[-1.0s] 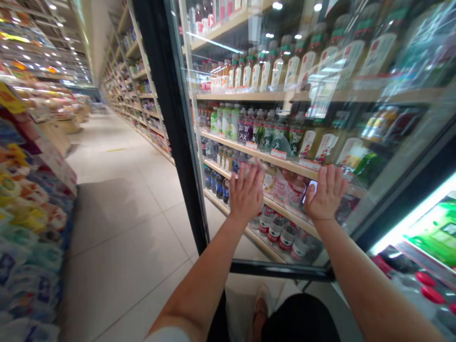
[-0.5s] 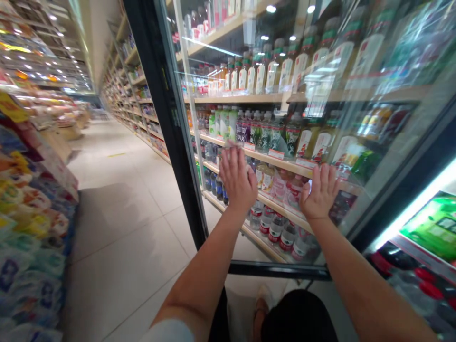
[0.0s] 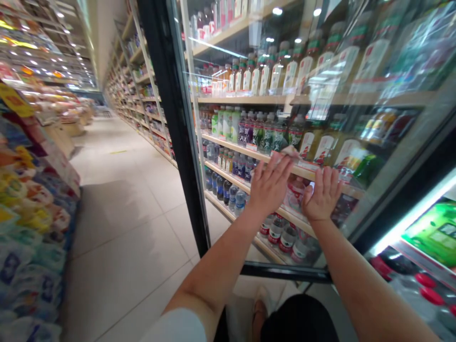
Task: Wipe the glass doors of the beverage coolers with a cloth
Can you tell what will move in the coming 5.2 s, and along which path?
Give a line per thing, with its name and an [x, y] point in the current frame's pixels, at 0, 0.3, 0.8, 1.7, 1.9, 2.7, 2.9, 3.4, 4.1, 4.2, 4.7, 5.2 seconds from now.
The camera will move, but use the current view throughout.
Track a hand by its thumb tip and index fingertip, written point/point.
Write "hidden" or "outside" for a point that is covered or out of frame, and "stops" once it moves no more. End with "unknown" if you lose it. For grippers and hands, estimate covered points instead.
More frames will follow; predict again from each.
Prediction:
crumpled whitish cleaning cloth: [285, 159] [205, 172] [314, 165] [276, 156] [310, 171] [277, 160] [292, 176] [205, 176] [318, 171] [344, 161] [285, 187] [338, 175]
left hand: [284, 179]/[291, 162] [224, 180]/[216, 162] [314, 185]/[321, 168] [282, 179]/[284, 160] [311, 191]/[320, 175] [283, 183]/[285, 163] [297, 192]/[304, 175] [227, 185]/[216, 166] [249, 182]/[248, 162] [252, 181]/[252, 162] stops
right hand: [308, 187]/[319, 170] [309, 188]/[319, 170] [310, 188]/[318, 171] [309, 188]/[319, 171] [312, 189]/[319, 172] [309, 188]/[319, 171] [310, 188]/[319, 171] [308, 188]/[319, 170] [322, 187]/[330, 170] [333, 185]/[349, 165] [298, 195]/[299, 181] [339, 176]/[343, 160]

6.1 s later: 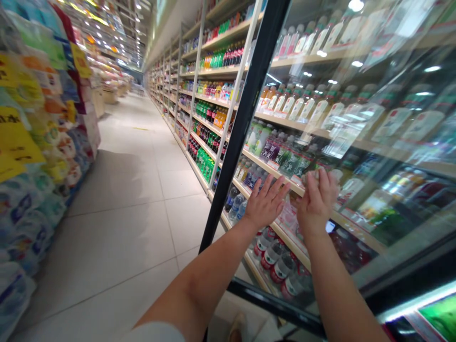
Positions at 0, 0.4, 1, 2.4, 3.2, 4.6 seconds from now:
crumpled whitish cleaning cloth: [322, 180] [303, 202] [315, 174] [366, 242] [314, 174] [319, 201]
right hand: [308, 189]/[306, 173] [299, 210]/[299, 196] [306, 183]/[308, 164] [342, 236]/[365, 227] [304, 187]/[300, 173] [309, 206]/[320, 189]

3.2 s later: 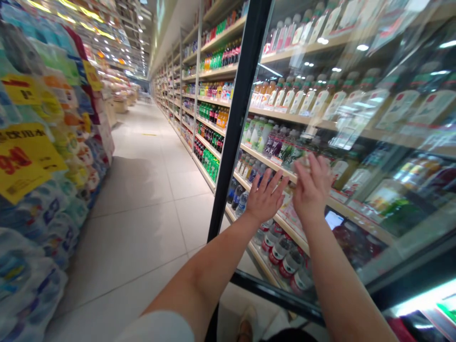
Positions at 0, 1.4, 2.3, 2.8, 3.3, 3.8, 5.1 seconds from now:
crumpled whitish cleaning cloth: [311, 165] [318, 193] [313, 176] [347, 240] [299, 199] [367, 218] [299, 218]
right hand: [302, 179]/[297, 165] [308, 198]/[318, 180] [307, 188]/[312, 169] [333, 240]/[353, 230] [295, 205]/[300, 189] [346, 223]/[371, 214] [294, 224]/[289, 211]

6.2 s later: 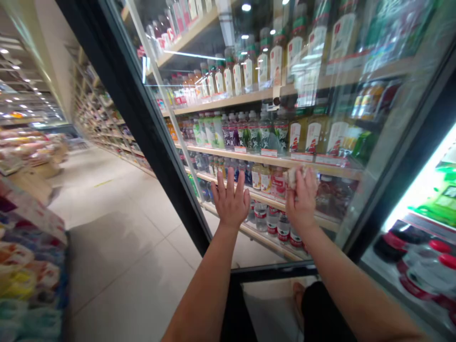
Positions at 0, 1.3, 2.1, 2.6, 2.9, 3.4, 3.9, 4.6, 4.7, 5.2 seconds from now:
crumpled whitish cleaning cloth: [298, 179] [317, 165] [296, 179] [301, 174] [292, 180] [307, 159] [314, 148] [278, 177] [273, 173] [269, 181]
left hand: [245, 189]/[242, 172] [259, 182]/[256, 165] [260, 183]/[257, 167] stops
right hand: [289, 193]/[293, 177] [303, 182]/[313, 165] [292, 193]/[292, 178] [294, 190]/[299, 174] [293, 192]/[292, 177] [304, 177]/[305, 162] [302, 170]/[303, 151] [279, 187]/[281, 169] [275, 185]/[287, 163] [303, 159]/[315, 133]

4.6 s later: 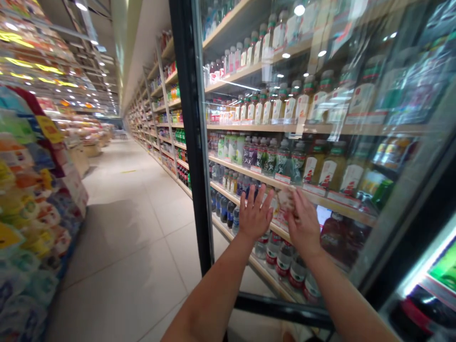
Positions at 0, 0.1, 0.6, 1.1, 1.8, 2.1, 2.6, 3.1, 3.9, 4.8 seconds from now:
crumpled whitish cleaning cloth: [289, 202] [285, 198] [279, 204] [292, 199] [271, 153] [307, 162] [286, 139] [259, 170] [241, 154] [312, 168]
left hand: [269, 208]/[271, 192] [271, 211]/[272, 193] [279, 214]/[281, 199] [290, 207]/[296, 192] [277, 173]/[290, 153] [300, 174]/[321, 156] [285, 155]/[298, 138] [264, 183]/[272, 168] [255, 169]/[256, 150] [299, 164]/[313, 157]
right hand: [288, 212]/[293, 196] [285, 209]/[298, 191] [314, 191]/[327, 172] [310, 193]/[322, 176] [310, 194]/[322, 177] [311, 195]/[324, 178] [311, 196]/[324, 179] [310, 197]/[324, 180] [310, 180]/[319, 158] [314, 180]/[318, 158]

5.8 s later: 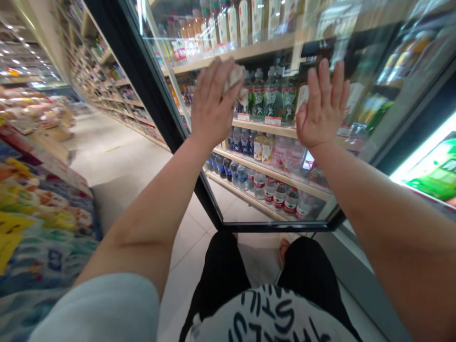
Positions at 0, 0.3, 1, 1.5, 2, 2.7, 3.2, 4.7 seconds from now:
crumpled whitish cleaning cloth: [231, 80] [252, 124] [259, 125] [260, 130] [241, 106] [272, 116] [275, 84] [281, 119]
left hand: [242, 111]/[246, 90] [249, 135]/[259, 123] [253, 135]/[267, 122] [259, 139]/[272, 127] [248, 127]/[258, 109] [268, 119]/[280, 104] [263, 107]/[284, 78] [258, 119]/[258, 88]
right hand: [302, 105]/[312, 72] [306, 104]/[313, 71] [304, 102]/[313, 71] [303, 104]/[313, 72] [306, 104]/[312, 71] [303, 107]/[310, 74] [303, 107]/[310, 73] [288, 126]/[279, 118]

